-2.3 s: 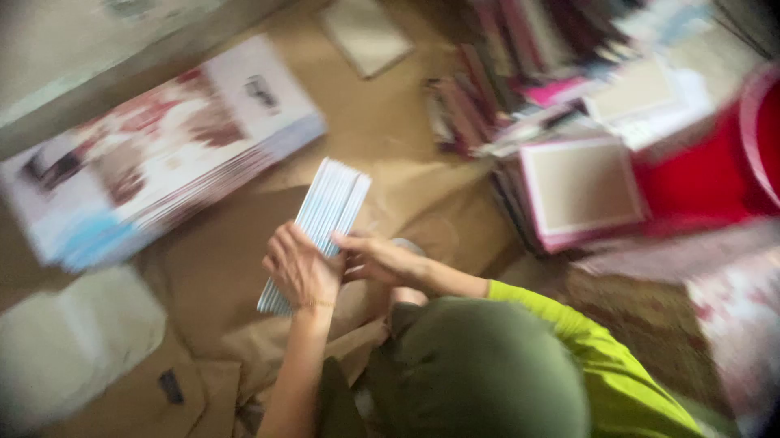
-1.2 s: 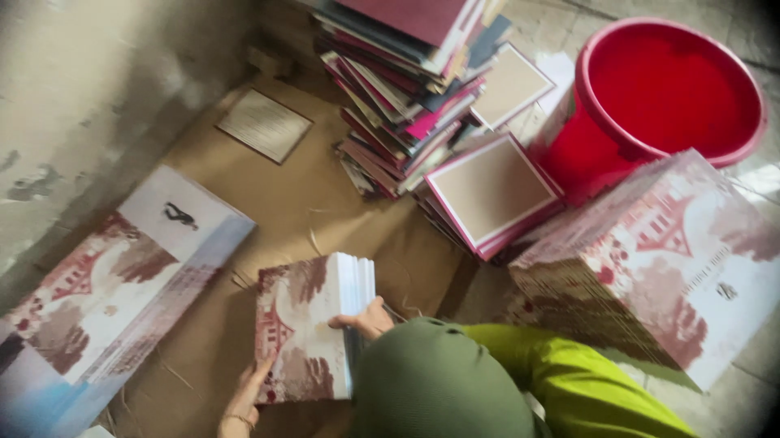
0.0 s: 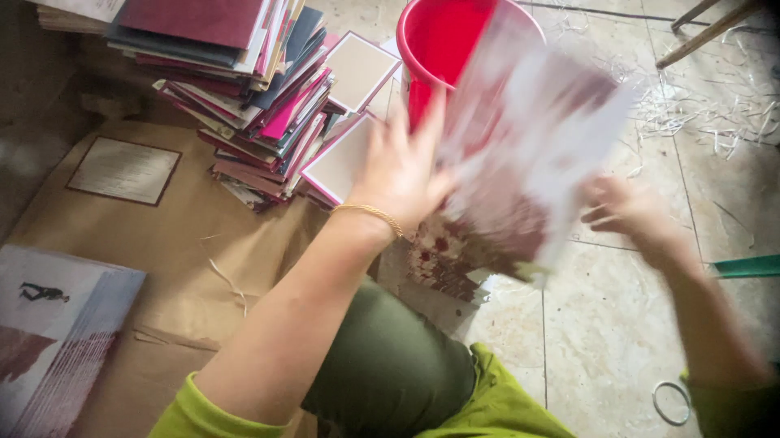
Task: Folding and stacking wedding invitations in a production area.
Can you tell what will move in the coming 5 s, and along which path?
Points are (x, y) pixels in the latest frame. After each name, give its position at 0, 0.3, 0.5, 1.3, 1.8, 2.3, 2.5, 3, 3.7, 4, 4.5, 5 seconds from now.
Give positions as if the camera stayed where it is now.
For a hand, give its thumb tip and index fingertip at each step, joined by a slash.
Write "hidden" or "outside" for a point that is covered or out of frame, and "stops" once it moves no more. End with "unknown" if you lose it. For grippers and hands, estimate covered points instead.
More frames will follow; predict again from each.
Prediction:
stack of folded wedding invitations: (524, 158) (534, 155) (519, 143) hidden hidden hidden hidden hidden hidden hidden hidden hidden
gatefold wedding invitation: (25, 336) (25, 336) (25, 336) (25, 336) (37, 346) (47, 340) (51, 340) (33, 347) outside (169, 357) (210, 380) (219, 374)
left hand: (464, 171)/(437, 84) (429, 219)/(442, 156) (324, 224)/(323, 168) outside outside outside outside outside outside outside (161, 405)/(142, 411) (221, 380)/(176, 373)
right hand: (589, 190)/(579, 183) (579, 183)/(580, 178) (567, 173)/(628, 113) (169, 270)/(167, 256) (122, 262)/(124, 248) (111, 255)/(118, 233) (114, 251)/(118, 231) (110, 257)/(119, 237) (85, 201)/(88, 194) (169, 236)/(177, 228) (223, 366)/(181, 359) (236, 371)/(192, 362)

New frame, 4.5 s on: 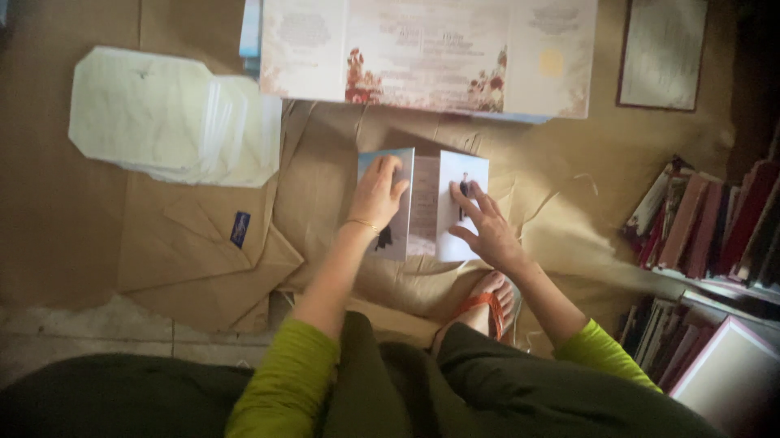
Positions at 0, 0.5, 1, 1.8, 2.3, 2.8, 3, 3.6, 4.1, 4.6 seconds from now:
gatefold wedding invitation: (423, 204) (425, 205) (424, 207) (428, 205) (427, 234) hidden hidden hidden hidden hidden
gatefold wedding invitation: (427, 49) (427, 49) (427, 49) (427, 49) (431, 157) (420, 205) (416, 209) stops
left hand: (406, 181)/(396, 161) (425, 216)/(429, 172) (424, 220)/(427, 176) (435, 106)/(462, 71) (407, 202)/(444, 177) (405, 243)/(431, 220) (405, 247)/(431, 224) (294, 213)/(277, 209) (416, 227)/(410, 183) (404, 214)/(412, 184)
right hand: (450, 232)/(454, 187) (438, 233)/(445, 190) (437, 238)/(443, 193) (421, 262)/(435, 211) (422, 252)/(429, 215) (499, 252)/(496, 251) (511, 254)/(520, 226) (431, 265)/(423, 226) (432, 267)/(429, 221) (470, 186)/(474, 168)

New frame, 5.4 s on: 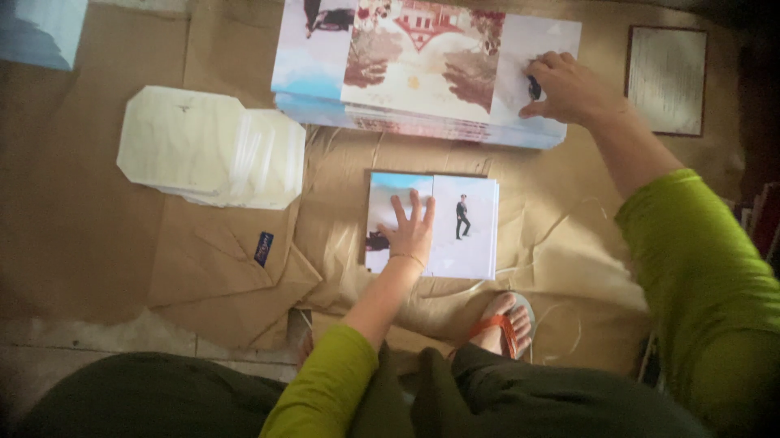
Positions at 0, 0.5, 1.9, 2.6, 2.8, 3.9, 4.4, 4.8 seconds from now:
gatefold wedding invitation: (423, 61) (423, 62) (429, 198) (442, 217) (445, 221) (434, 226) stops
left hand: (425, 229)/(431, 200) (423, 230)/(432, 199) (331, 218)/(322, 219) (413, 251)/(420, 229) (418, 259)/(423, 232) (424, 258)/(433, 227) stops
right hand: (525, 120)/(527, 78) (508, 105)/(502, 6) (500, 250)/(472, 235) (523, 241)/(542, 208) (552, 236)/(570, 227) (444, 267)/(448, 228) (479, 229)/(481, 218) (541, 156)/(563, 148)

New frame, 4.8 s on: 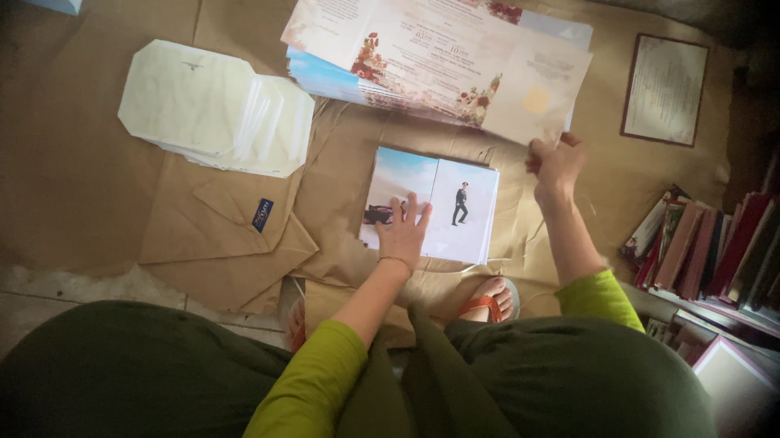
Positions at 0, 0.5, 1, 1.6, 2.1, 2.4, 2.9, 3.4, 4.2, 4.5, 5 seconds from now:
gatefold wedding invitation: (436, 56) (430, 183) (411, 186) (432, 200) (434, 193) (436, 193) (438, 153) stops
gatefold wedding invitation: hidden (432, 51) (432, 51) (432, 51) (432, 51) (432, 51) (432, 51) (439, 45) (479, 82) (429, 208) (424, 212)
left hand: (413, 233)/(427, 206) (426, 247)/(427, 234) (413, 249)/(419, 231) (377, 200)/(374, 188) (426, 223)/(434, 180) (428, 231)/(437, 185) (426, 224)/(435, 184) (429, 225)/(437, 184) (428, 226)/(432, 194) (422, 280)/(427, 268) (442, 258)/(465, 233)
right hand: (537, 141)/(558, 136) (534, 256)/(544, 235) (448, 251)/(452, 216) (451, 246)/(448, 220) (447, 250)/(445, 222) (451, 252)/(456, 213) (538, 142)/(552, 114) (550, 120)/(548, 106) (637, 124)/(627, 109) (560, 180)/(552, 174) (550, 214)/(552, 224)

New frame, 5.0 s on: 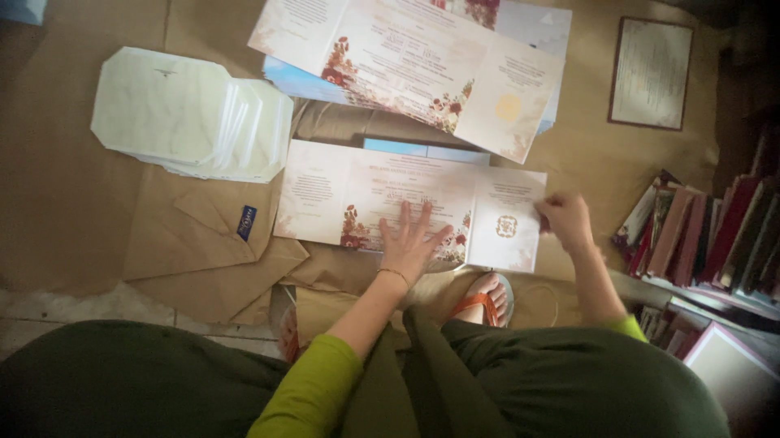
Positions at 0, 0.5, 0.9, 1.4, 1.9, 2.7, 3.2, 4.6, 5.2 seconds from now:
gatefold wedding invitation: (408, 206) (391, 201) (395, 198) (408, 207) (411, 206) (411, 211) hidden hidden hidden
gatefold wedding invitation: (407, 61) (407, 61) (407, 61) (407, 61) (407, 61) (373, 84) (412, 185) (411, 197) (412, 200)
left hand: (431, 251)/(451, 224) (415, 247)/(420, 223) (315, 197)/(275, 177) (404, 230)/(402, 216) (410, 234)/(414, 198) (411, 232)/(413, 202) (428, 220)/(431, 188) (414, 203)/(410, 163) (409, 206)/(414, 170)
right hand: (536, 202)/(539, 211) (440, 238)/(437, 200) (428, 257)/(443, 203) (429, 269)/(439, 215) (417, 263)/(428, 214) (478, 185)/(479, 188) (533, 239)/(535, 244) (431, 246)/(423, 210) (464, 203)/(461, 181)

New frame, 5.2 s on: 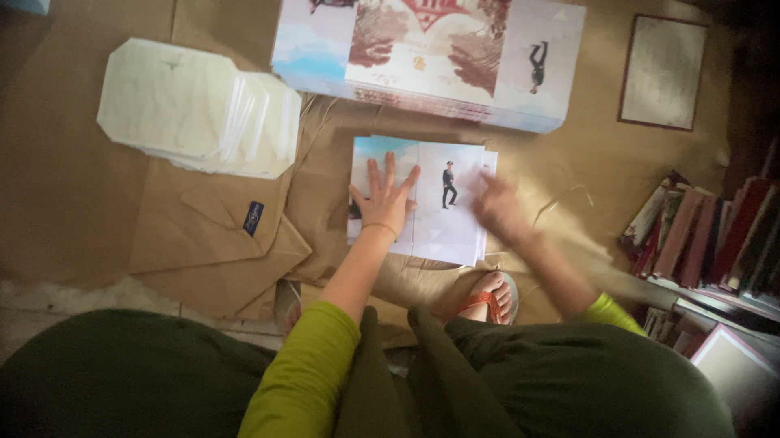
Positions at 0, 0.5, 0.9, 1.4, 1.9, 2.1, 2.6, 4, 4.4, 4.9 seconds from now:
gatefold wedding invitation: (425, 44) (425, 44) (431, 34) (455, 47) (419, 203) (418, 203) (405, 206) (424, 202) stops
left hand: (414, 205)/(419, 169) (417, 207)/(420, 170) (418, 205)/(422, 169) (414, 210)/(420, 185) (454, 248)/(466, 222) (442, 243)/(456, 211) (347, 200)/(349, 182) (423, 215)/(428, 177) stops
right hand: (469, 204)/(466, 182) (549, 108)/(549, 87) (561, 118)/(549, 81) (600, 126)/(591, 113) (550, 168)/(543, 162) (561, 186)/(554, 196) (440, 254)/(433, 213) (451, 262)/(452, 202) (457, 251)/(454, 203) (519, 129)/(545, 120)

